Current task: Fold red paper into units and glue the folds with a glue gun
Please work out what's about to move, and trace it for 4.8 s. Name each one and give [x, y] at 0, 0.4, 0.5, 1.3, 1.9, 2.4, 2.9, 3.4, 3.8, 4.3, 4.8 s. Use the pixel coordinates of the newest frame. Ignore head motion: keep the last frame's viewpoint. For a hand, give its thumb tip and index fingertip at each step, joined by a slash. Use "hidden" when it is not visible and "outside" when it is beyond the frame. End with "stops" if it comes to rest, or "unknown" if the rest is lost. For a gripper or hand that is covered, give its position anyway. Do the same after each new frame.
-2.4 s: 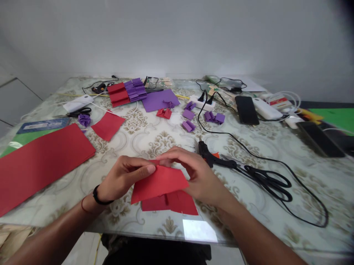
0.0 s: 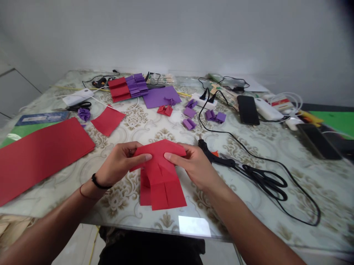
creased red paper piece: [160, 168] [156, 170] [156, 170] [157, 169] [157, 177] [154, 165] [156, 165] [149, 149] [148, 151] stops
left hand: [153, 156]/[147, 159] [151, 155]/[142, 163] [151, 156]/[141, 164] [147, 152]/[141, 163] [153, 161]/[157, 165] [147, 156]/[148, 156] [147, 157]/[143, 157] [140, 143]/[138, 139] [142, 151]/[145, 147] [144, 151]/[146, 144] [143, 153]/[146, 148]
right hand: [163, 154]/[164, 156] [162, 153]/[163, 157] [162, 153]/[162, 157] [165, 151]/[162, 155] [159, 158]/[159, 163] [162, 154]/[169, 162] [163, 151]/[164, 152] [164, 173]/[157, 147] [165, 170]/[159, 155] [166, 171]/[159, 155] [165, 168]/[159, 156]

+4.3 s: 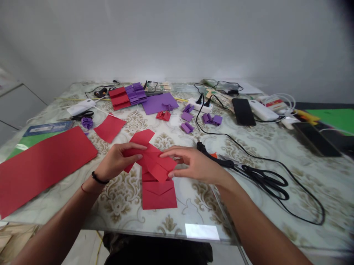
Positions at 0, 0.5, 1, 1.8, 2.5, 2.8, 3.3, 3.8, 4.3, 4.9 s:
creased red paper piece: [149, 155] [150, 157] [150, 158] [155, 166] [143, 152] [148, 155] [155, 167] [154, 166] [165, 163] [161, 167]
left hand: [145, 156]/[146, 149] [144, 158]/[147, 153] [146, 157]/[149, 154] [152, 163]/[154, 161] [143, 148]/[130, 129] [144, 153]/[140, 149] [154, 179]/[152, 175] [151, 169]/[151, 170] [154, 166]/[157, 160] [153, 170]/[157, 154]
right hand: [166, 174]/[159, 159] [165, 171]/[159, 160] [165, 155]/[165, 160] [170, 155]/[169, 162] [159, 161]/[158, 155] [166, 159]/[167, 159] [165, 163]/[163, 165] [161, 170]/[166, 171] [163, 159]/[165, 149] [165, 158]/[159, 155]

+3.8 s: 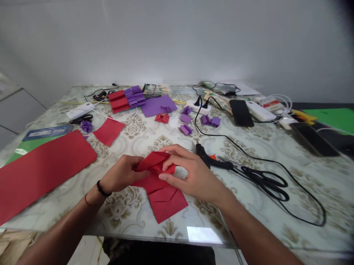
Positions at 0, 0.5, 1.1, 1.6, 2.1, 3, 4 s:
creased red paper piece: [153, 169] [164, 166] [161, 169] [154, 169] [154, 169] [152, 169] [159, 162]
left hand: [150, 172]/[150, 173] [153, 169]/[156, 163] [153, 173]/[156, 157] [154, 170]/[153, 168] [155, 173]/[157, 164] [150, 166]/[149, 157] [143, 157]/[140, 161]
right hand: [161, 173]/[165, 174] [162, 162]/[164, 151] [164, 161]/[158, 158] [162, 158]/[157, 154] [163, 161]/[159, 156] [159, 164]/[157, 167] [167, 155]/[167, 150]

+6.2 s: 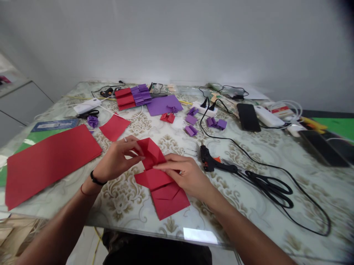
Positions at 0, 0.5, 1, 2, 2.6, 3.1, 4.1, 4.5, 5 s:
creased red paper piece: [152, 162] [153, 159] [153, 159] [158, 164] [162, 158] [161, 158] [158, 167] [160, 155] [164, 182]
left hand: [144, 156]/[142, 157] [143, 158]/[139, 154] [148, 159]/[139, 155] [151, 165]/[149, 164] [146, 154]/[152, 163] [152, 161]/[158, 156] [148, 161]/[153, 160] [147, 153]/[148, 154] [153, 173]/[151, 163]
right hand: [164, 166]/[151, 168] [165, 163]/[151, 159] [165, 163]/[153, 161] [166, 161]/[172, 131] [163, 160]/[164, 161] [164, 156]/[166, 162] [163, 166]/[170, 171] [165, 156]/[171, 145] [161, 173]/[163, 180]

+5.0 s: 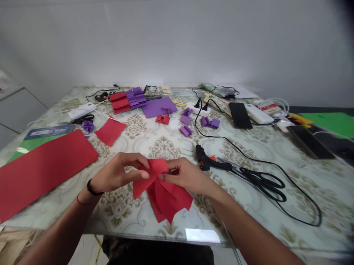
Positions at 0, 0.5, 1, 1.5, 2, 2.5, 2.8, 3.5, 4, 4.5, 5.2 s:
creased red paper piece: [160, 184] [150, 168] [154, 169] [154, 169] [153, 169] [151, 174] [151, 176] [150, 173] [150, 174] [151, 172] [152, 165]
left hand: [150, 176]/[147, 166] [149, 162]/[145, 159] [150, 166]/[148, 162] [151, 163]/[147, 158] [149, 163]/[145, 166] [150, 170]/[147, 171] [150, 175]/[146, 175] [152, 164]/[145, 173] [155, 163]/[152, 167] [150, 158]/[148, 163] [147, 158]/[143, 147]
right hand: [157, 175]/[160, 182] [165, 169]/[157, 162] [163, 162]/[159, 162] [165, 160]/[162, 158] [159, 177]/[157, 155] [161, 170]/[156, 168] [162, 165]/[162, 171] [162, 158]/[167, 170] [158, 162]/[164, 172] [155, 163]/[161, 173] [160, 161]/[165, 167]

